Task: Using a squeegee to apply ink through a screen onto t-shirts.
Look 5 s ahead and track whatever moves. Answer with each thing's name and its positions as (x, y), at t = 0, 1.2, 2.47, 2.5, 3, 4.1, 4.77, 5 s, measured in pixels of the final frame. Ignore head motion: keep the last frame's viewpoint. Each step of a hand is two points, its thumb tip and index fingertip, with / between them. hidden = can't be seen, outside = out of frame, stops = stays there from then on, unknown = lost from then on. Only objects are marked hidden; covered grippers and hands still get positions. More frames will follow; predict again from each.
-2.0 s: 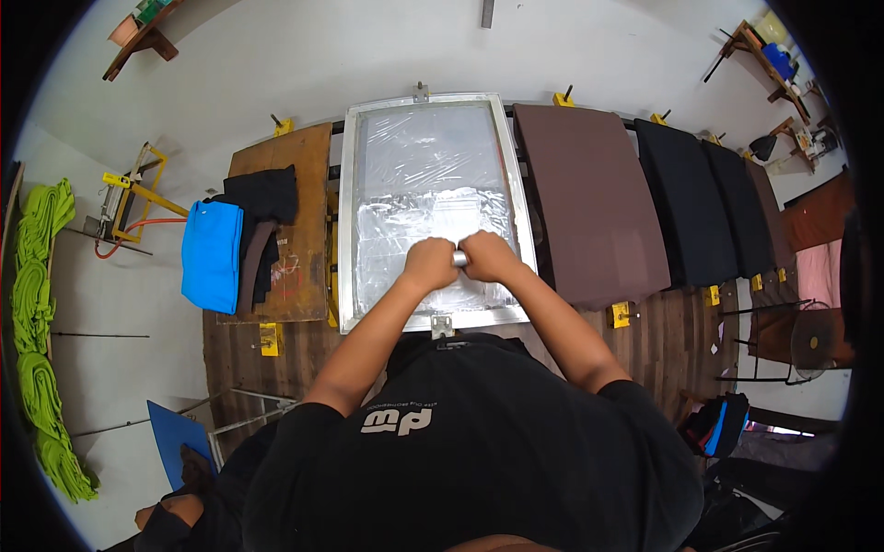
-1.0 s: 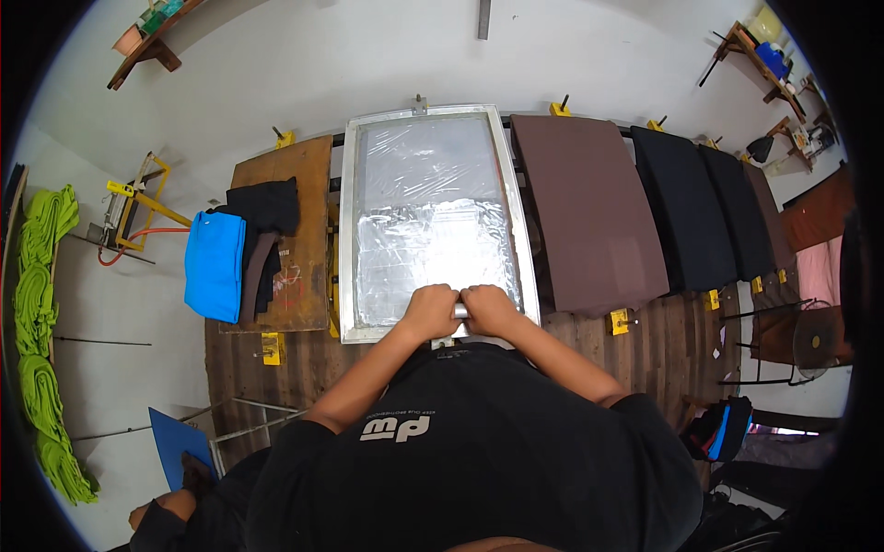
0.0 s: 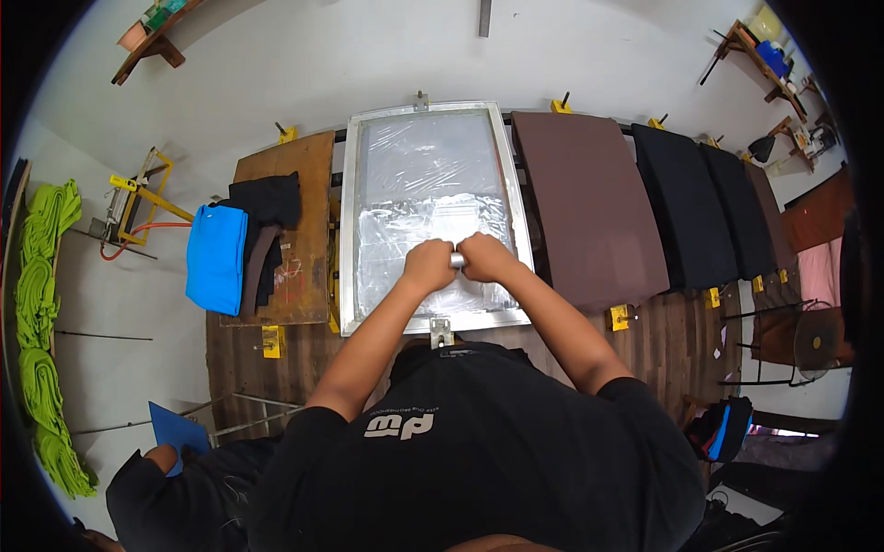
metal-handled squeegee: (456, 259) (457, 285) (460, 305) (460, 301) (457, 307) (453, 256) (451, 245) (454, 284)
left hand: (449, 267)/(448, 259) (450, 295)/(446, 287) (451, 311)/(448, 303) (452, 311)/(448, 303) (448, 306)/(448, 299) (445, 261)/(446, 251) (443, 254)/(443, 247) (443, 291)/(445, 282)
right hand: (470, 266)/(467, 260) (471, 293)/(468, 288) (472, 309)/(471, 303) (472, 309)/(472, 302) (469, 310)/(462, 296) (462, 264)/(459, 256) (462, 252)/(460, 247) (467, 292)/(466, 284)

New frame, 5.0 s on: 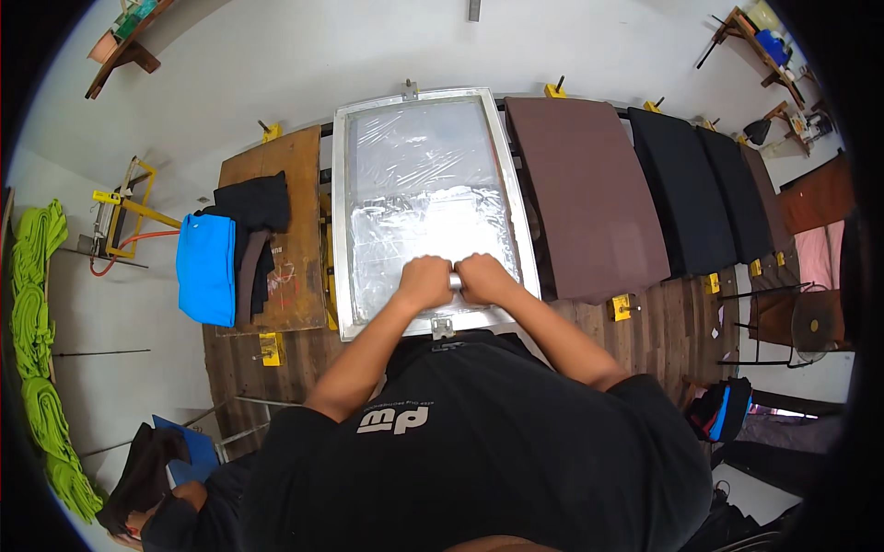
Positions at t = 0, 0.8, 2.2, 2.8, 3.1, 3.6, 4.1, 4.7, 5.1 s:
metal-handled squeegee: (454, 280) (456, 303) (460, 303) (461, 298) (459, 261) (460, 296) (454, 267) stops
left hand: (443, 288)/(445, 278) (450, 305)/(448, 295) (450, 309)/(450, 302) (458, 307)/(450, 296) (452, 269)/(448, 260) (459, 308)/(450, 294) (443, 275)/(441, 269) (443, 268)/(445, 262) (449, 271)/(445, 266)
right hand: (468, 287)/(466, 279) (471, 306)/(468, 296) (471, 310)/(469, 299) (472, 304)/(469, 297) (471, 267)/(470, 261) (471, 302)/(471, 293) (470, 274)/(469, 269) (464, 268)/(459, 260) (472, 271)/(470, 266)

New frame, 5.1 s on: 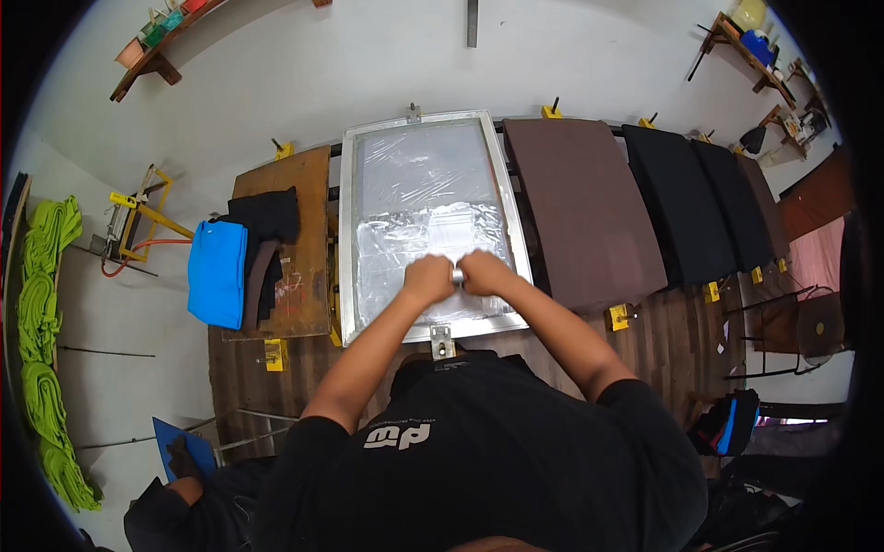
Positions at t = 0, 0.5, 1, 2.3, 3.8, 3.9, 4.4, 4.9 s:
metal-handled squeegee: (456, 276) (461, 308) (457, 306) (455, 297) (458, 306) (456, 284) (458, 309) (453, 300)
left hand: (447, 282)/(444, 278) (448, 314)/(447, 309) (449, 306)/(449, 302) (449, 299)/(448, 293) (450, 315)/(445, 312) (445, 295)/(444, 292) (447, 315)/(444, 311) (445, 298)/(446, 293)
right hand: (469, 283)/(468, 278) (474, 313)/(473, 306) (469, 308)/(463, 299) (469, 298)/(464, 292) (474, 315)/(473, 308) (471, 292)/(469, 287) (471, 314)/(468, 307) (467, 299)/(461, 291)

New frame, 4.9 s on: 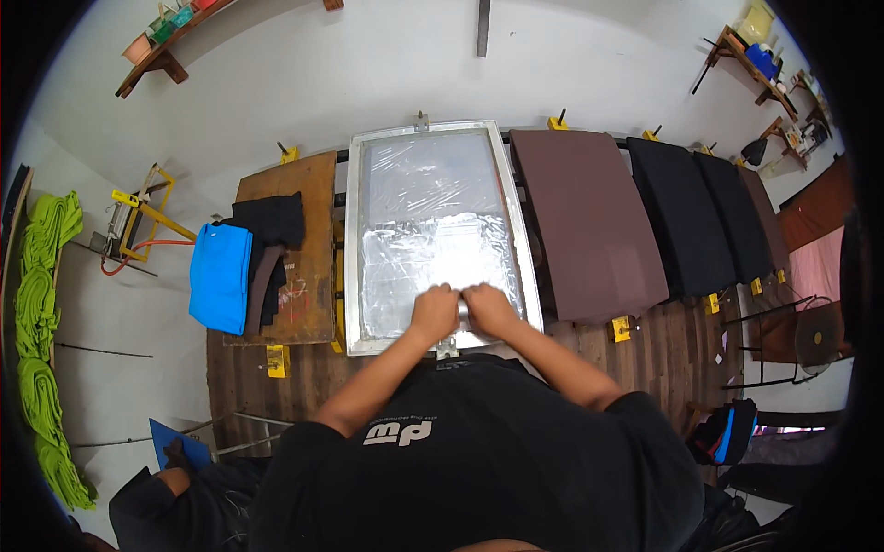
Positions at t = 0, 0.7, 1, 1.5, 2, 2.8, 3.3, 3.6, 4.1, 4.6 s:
metal-handled squeegee: (461, 309) (462, 273) (463, 314) (463, 344) (467, 333) stops
left hand: (452, 307)/(453, 302) (451, 284)/(447, 278) (452, 320)/(449, 316) (460, 356)/(457, 334) (340, 309)/(337, 306) (337, 302)/(341, 331) unknown
right hand: (473, 308)/(468, 300) (476, 281)/(473, 276) (476, 319)/(473, 314) (472, 357)/(466, 325) (527, 317)/(536, 300) (554, 297)/(554, 318) (550, 298)/(547, 319) (553, 295)/(548, 315) (552, 294)/(546, 312) (559, 289)/(541, 298)

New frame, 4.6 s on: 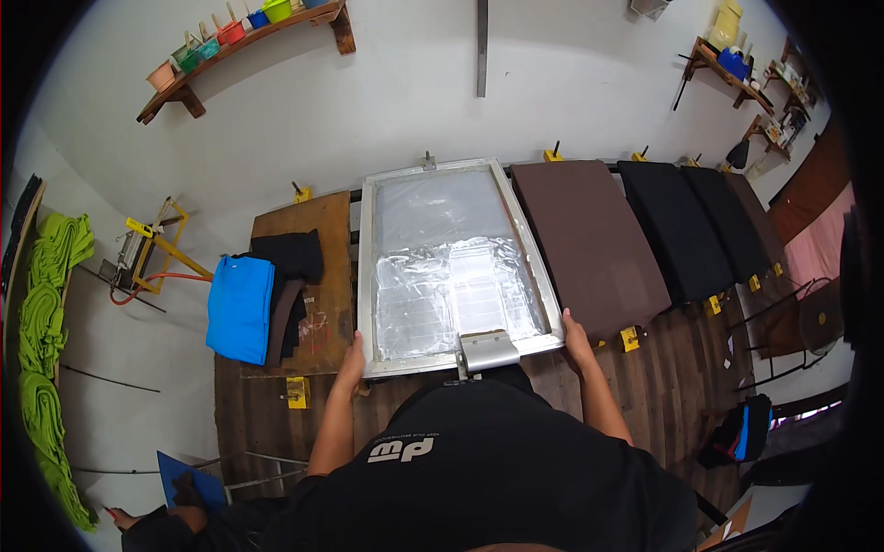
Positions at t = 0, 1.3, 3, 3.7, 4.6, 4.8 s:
metal-handled squeegee: (488, 351) (488, 351) (479, 324) (477, 341) (472, 297) (479, 321)
left hand: (357, 330)/(367, 341) (364, 340)/(376, 341) (478, 348)/(467, 333) (472, 342)/(471, 328) (465, 305)/(461, 301) (469, 331)/(466, 327)
right hand: (566, 308)/(550, 320) (550, 320)/(540, 327) (485, 339)/(488, 329) (484, 341)/(477, 328) (479, 305)/(478, 298) (488, 330)/(488, 325)

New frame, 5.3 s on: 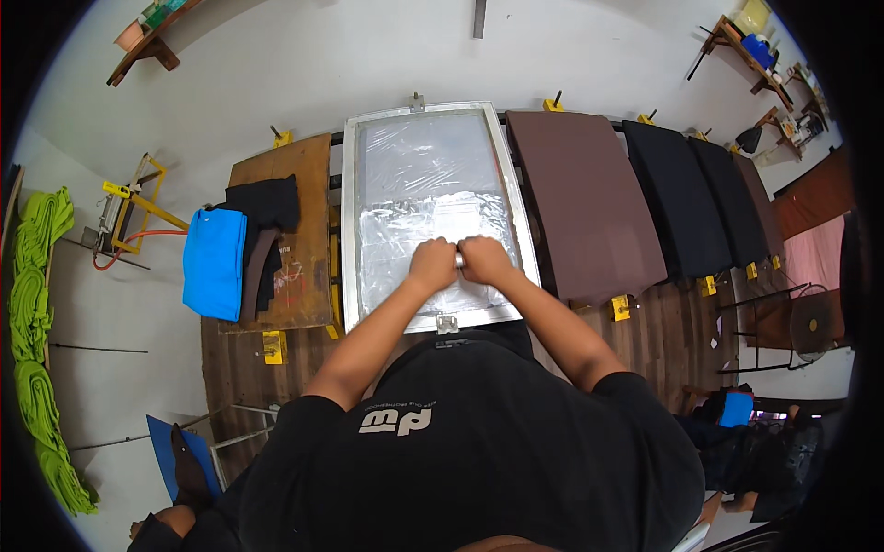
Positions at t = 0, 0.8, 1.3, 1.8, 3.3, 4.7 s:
metal-handled squeegee: (459, 259) (467, 292) (461, 270) (458, 241) stops
left hand: (450, 266)/(448, 259) (459, 299)/(457, 290) (455, 273)/(453, 265) (452, 251)/(447, 246) stops
right hand: (467, 266)/(465, 258) (477, 299)/(474, 290) (469, 275)/(467, 267) (468, 248)/(467, 242) stops

